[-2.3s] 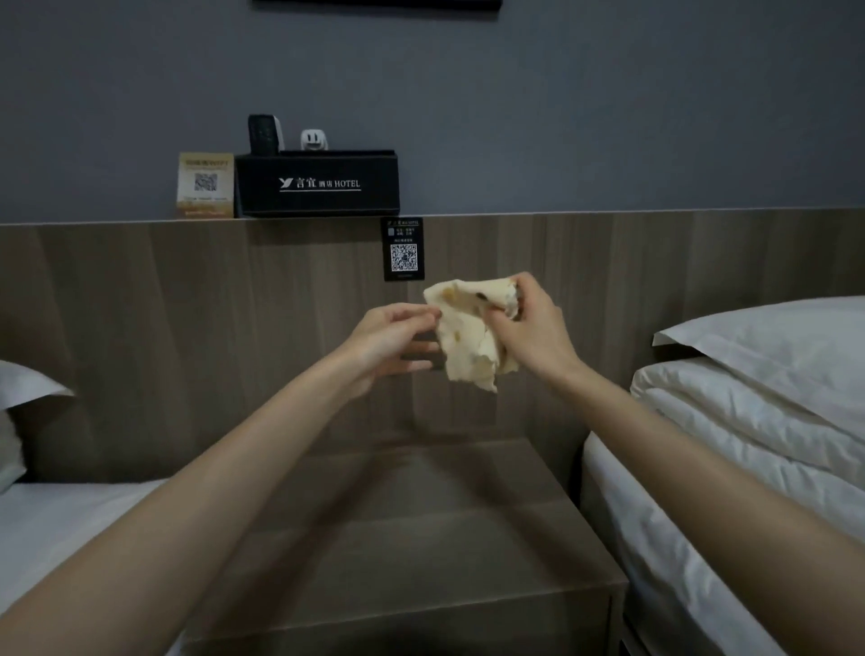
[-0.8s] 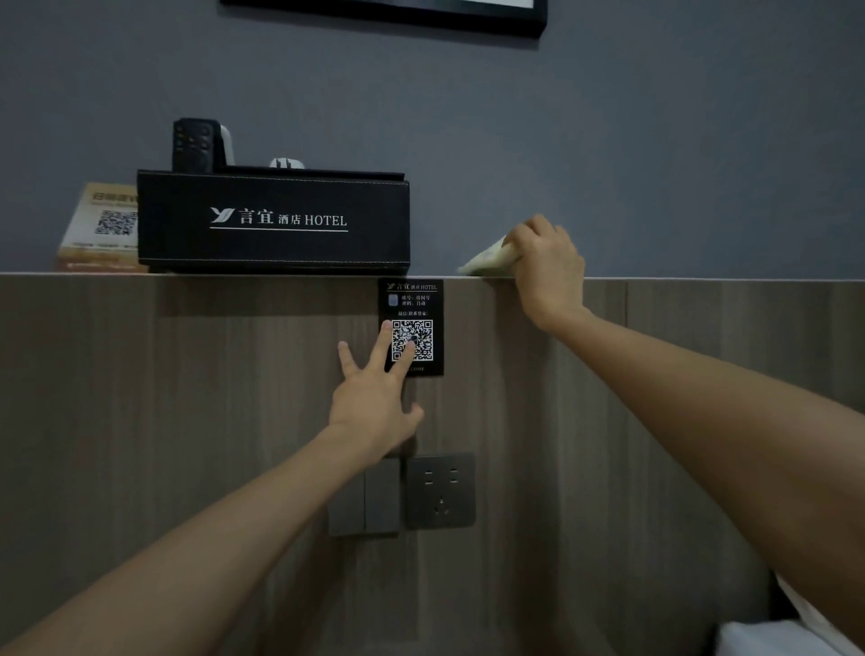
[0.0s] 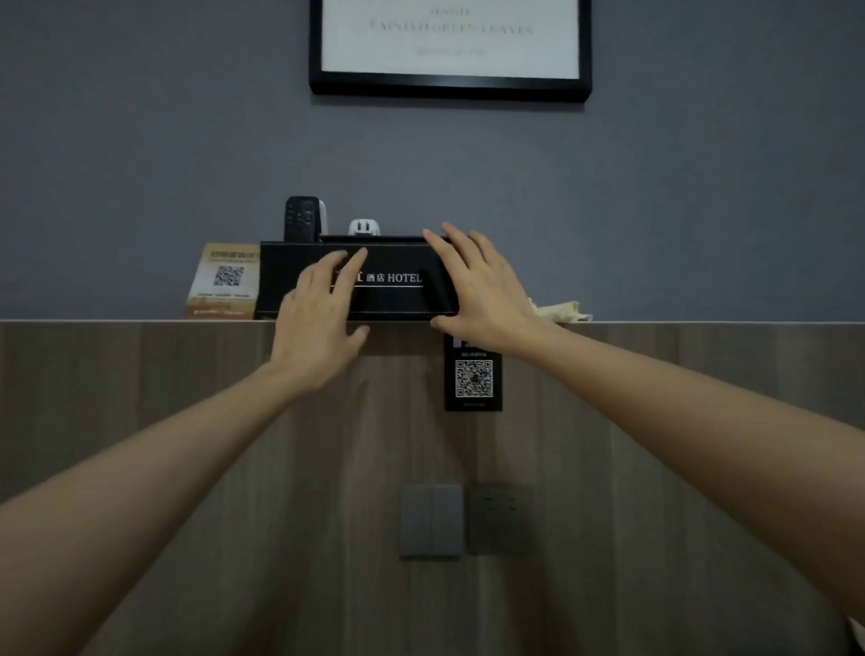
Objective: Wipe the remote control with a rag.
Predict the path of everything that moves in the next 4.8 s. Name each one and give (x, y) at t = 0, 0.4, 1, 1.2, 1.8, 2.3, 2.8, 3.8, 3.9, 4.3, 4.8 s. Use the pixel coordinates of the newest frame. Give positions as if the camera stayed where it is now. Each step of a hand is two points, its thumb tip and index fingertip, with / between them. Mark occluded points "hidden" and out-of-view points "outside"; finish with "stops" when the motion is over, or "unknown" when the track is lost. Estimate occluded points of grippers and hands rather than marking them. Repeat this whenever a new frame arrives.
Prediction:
black hotel tissue box organizer: (362, 279) (376, 279) (378, 286) (382, 346) outside outside outside outside outside outside outside
black remote control: (301, 225) (301, 223) (258, 192) (232, 232) outside outside outside outside outside outside outside
left hand: (367, 328)/(354, 247) (332, 324)/(337, 220) (291, 346)/(312, 211) (270, 428)/(293, 259) outside outside outside outside outside outside outside
right hand: (434, 321)/(431, 229) (428, 318)/(414, 229) (455, 331)/(455, 223) (487, 406)/(483, 275) outside outside outside outside outside outside outside

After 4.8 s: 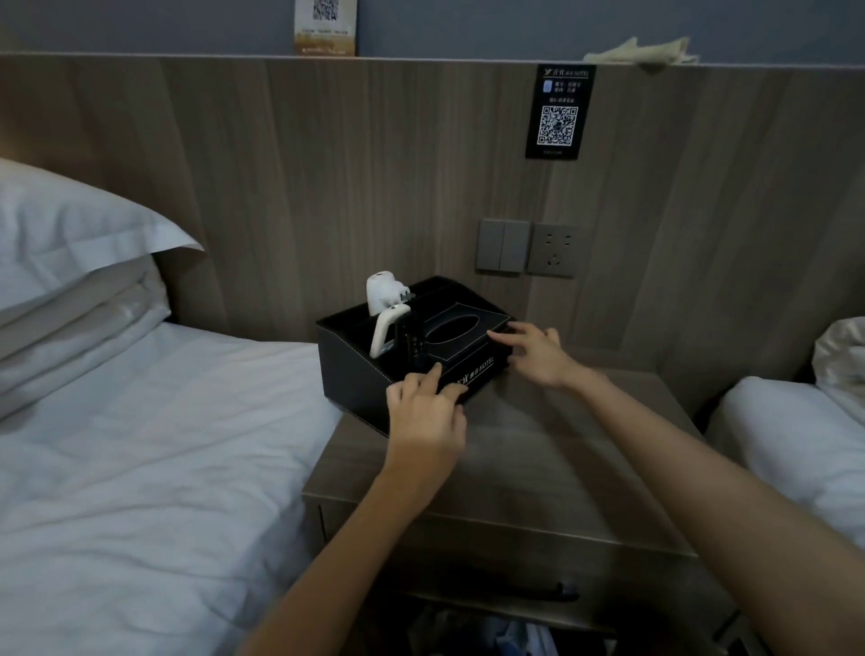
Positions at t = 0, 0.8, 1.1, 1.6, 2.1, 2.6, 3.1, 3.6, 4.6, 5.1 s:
pale yellow polka-dot rag: (643, 53) (643, 53) (643, 53) (643, 53) (643, 53) (643, 50) (647, 46) (651, 337) (608, 448) (607, 408)
black remote control: (415, 349) (449, 303) (524, 280) (570, 307) (561, 224) (580, 132) (579, 131) (554, 243) (518, 402) (523, 419)
left hand: (458, 400)/(463, 379) (406, 424)/(384, 373) (429, 417)/(404, 369) (582, 357)/(562, 283) (557, 257)/(563, 210) (581, 156)/(580, 118) (584, 153)/(586, 120) (561, 265)/(564, 232) (517, 410)/(517, 377) (523, 429)/(528, 390)
right hand: (511, 355)/(490, 328) (446, 286)/(463, 271) (524, 250)/(538, 230) (575, 264)/(590, 246) (655, 136)/(652, 121) (666, 52)/(681, 20) (698, 46)/(697, 51) (656, 257)/(647, 268) (563, 434)/(562, 425) (616, 377)/(622, 380)

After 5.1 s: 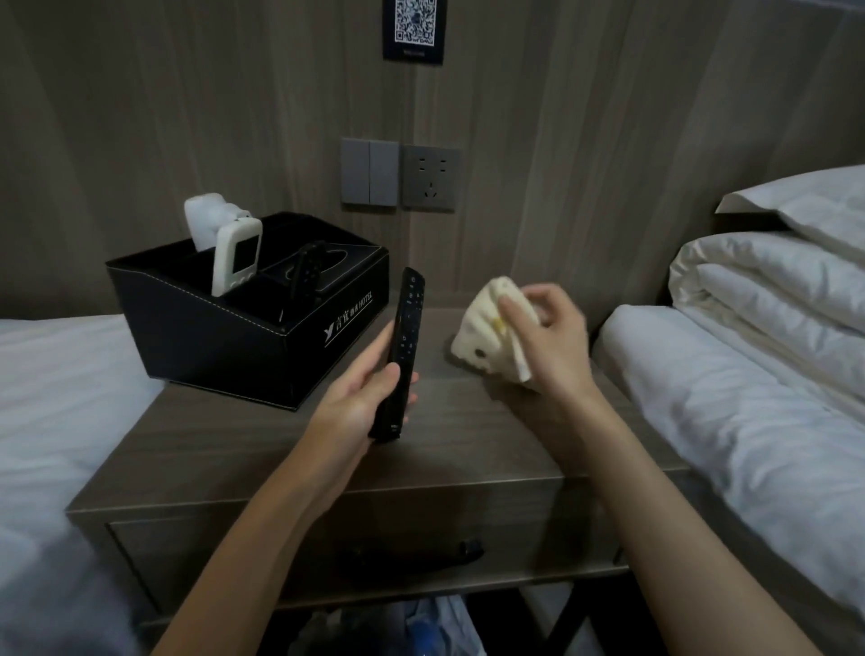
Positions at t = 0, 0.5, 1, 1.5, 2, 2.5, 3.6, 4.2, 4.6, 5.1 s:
pale yellow polka-dot rag: (495, 331) (455, 325) (438, 349) (447, 384) (440, 378) (483, 403) (457, 395) (455, 445) (511, 418) (511, 418)
black remote control: (399, 354) (411, 366) (409, 362) (411, 355) (397, 340) (398, 337) (406, 349) (379, 344) (393, 353) (448, 380)
left hand: (398, 365)/(402, 318) (407, 388)/(413, 331) (407, 377)/(413, 323) (404, 367)/(416, 319) (386, 352)/(394, 310) (380, 345)/(398, 310) (391, 357)/(407, 322) (360, 352)/(380, 318) (378, 355)/(392, 319) (463, 406)/(451, 343)
right hand: (501, 294)/(508, 299) (442, 295)/(436, 256) (430, 332)/(422, 278) (430, 373)/(411, 319) (432, 399)/(395, 355) (474, 380)/(444, 353) (446, 371)/(432, 324) (439, 427)/(411, 417) (474, 357)/(456, 322) (454, 324)/(466, 290)

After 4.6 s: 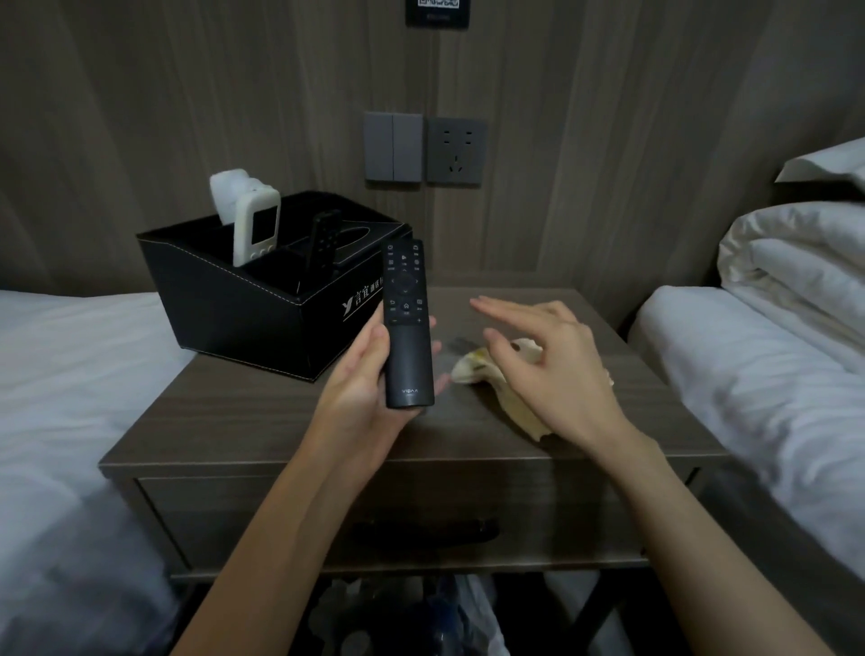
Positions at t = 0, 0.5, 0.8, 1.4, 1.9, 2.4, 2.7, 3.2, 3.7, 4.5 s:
pale yellow polka-dot rag: (511, 384) (511, 384) (511, 384) (511, 384) (513, 375) (504, 323) (467, 351) (452, 396) (498, 402) (478, 380)
black remote control: (407, 323) (462, 351) (459, 338) (428, 334) (406, 332) (437, 349) (425, 339) (384, 316) (396, 315) (415, 321)
left hand: (391, 325)/(406, 290) (476, 377)/(464, 311) (432, 340)/(442, 306) (417, 354)/(430, 308) (399, 349)/(403, 305) (437, 366)/(440, 319) (421, 355)/(426, 310) (379, 331)/(375, 290) (390, 326)/(387, 289) (404, 333)/(417, 293)
right hand: (490, 329)/(472, 293) (468, 292)/(483, 258) (483, 280)/(488, 257) (484, 283)/(468, 264) (476, 345)/(473, 335) (475, 272)/(473, 248) (445, 297)/(435, 272) (408, 353)/(386, 336) (449, 365)/(428, 345) (437, 319)/(422, 297)

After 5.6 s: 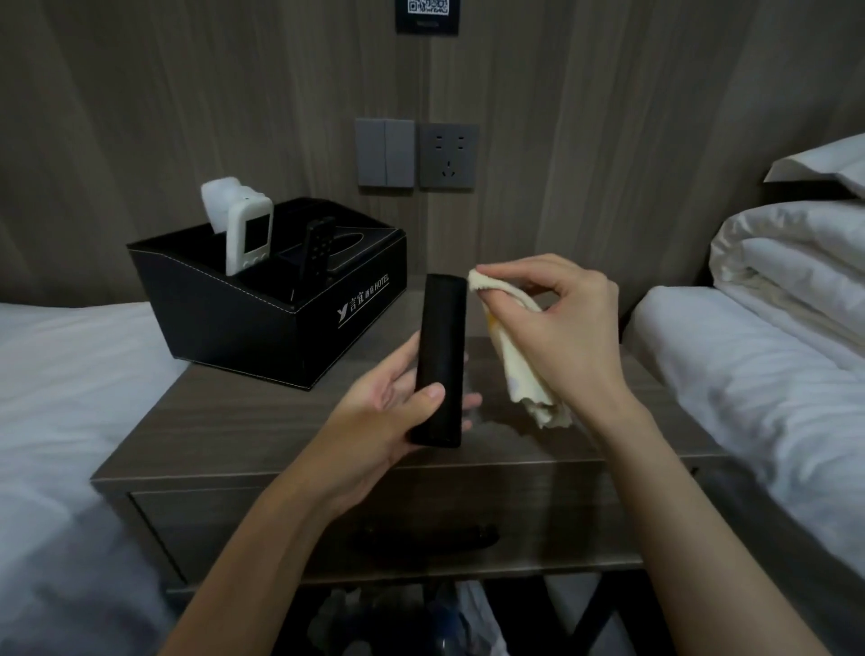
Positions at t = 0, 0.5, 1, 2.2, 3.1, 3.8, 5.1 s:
pale yellow polka-dot rag: (519, 352) (509, 366) (480, 424) (495, 399) (545, 382) stops
black remote control: (441, 360) (457, 369) (381, 320) (416, 328) (442, 316) (464, 267) (482, 320)
left hand: (447, 394)/(442, 323) (472, 402)/(464, 331) (393, 354)/(380, 292) (419, 372)/(411, 302) (432, 359)/(427, 317) (430, 354)/(420, 329) (341, 334)/(315, 287)
right hand: (488, 283)/(479, 264) (478, 302)/(465, 285) (421, 375)/(405, 355) (443, 350)/(435, 333) (459, 324)/(443, 302) (467, 279)/(461, 237) (417, 260)/(416, 222)

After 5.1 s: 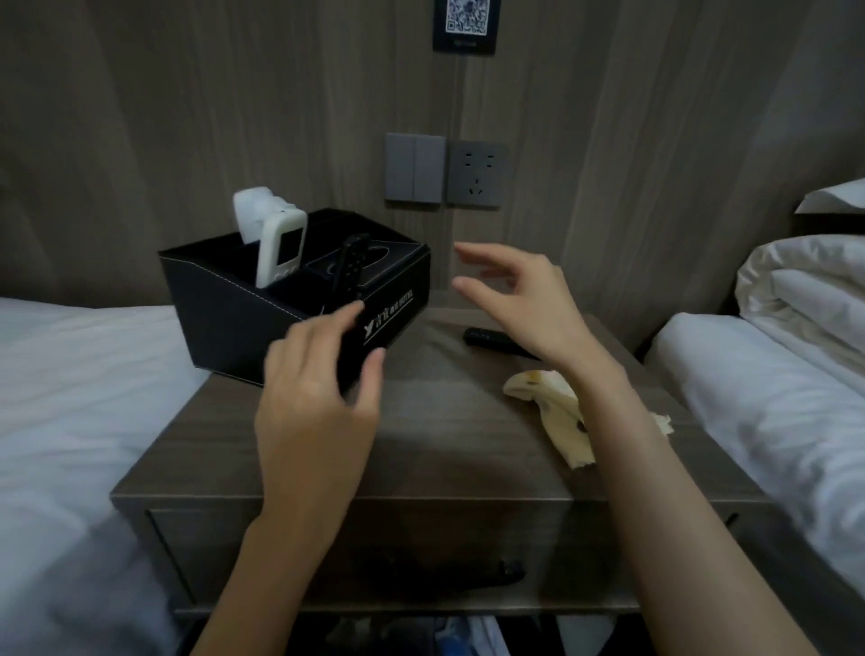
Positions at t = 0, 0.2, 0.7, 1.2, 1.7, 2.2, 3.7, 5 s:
pale yellow polka-dot rag: (574, 413) (574, 413) (574, 413) (574, 413) (574, 413) (568, 419) (503, 415) (556, 523)
black remote control: (350, 269) (350, 269) (344, 265) (425, 222) (464, 366) (461, 381) (450, 382) (411, 343)
left hand: (373, 354)/(350, 306) (324, 350)/(277, 291) (321, 369)/(283, 299) (349, 338)/(313, 259) (474, 384)/(468, 294) (469, 382)/(450, 313) (455, 385)/(438, 322) (410, 333)/(380, 288)
right hand: (452, 281)/(452, 241) (369, 292)/(391, 237) (320, 274)/(353, 226) (424, 196)/(459, 133) (471, 305)/(483, 255) (525, 389)/(519, 367) (465, 336)/(454, 309) (485, 457)/(461, 442)

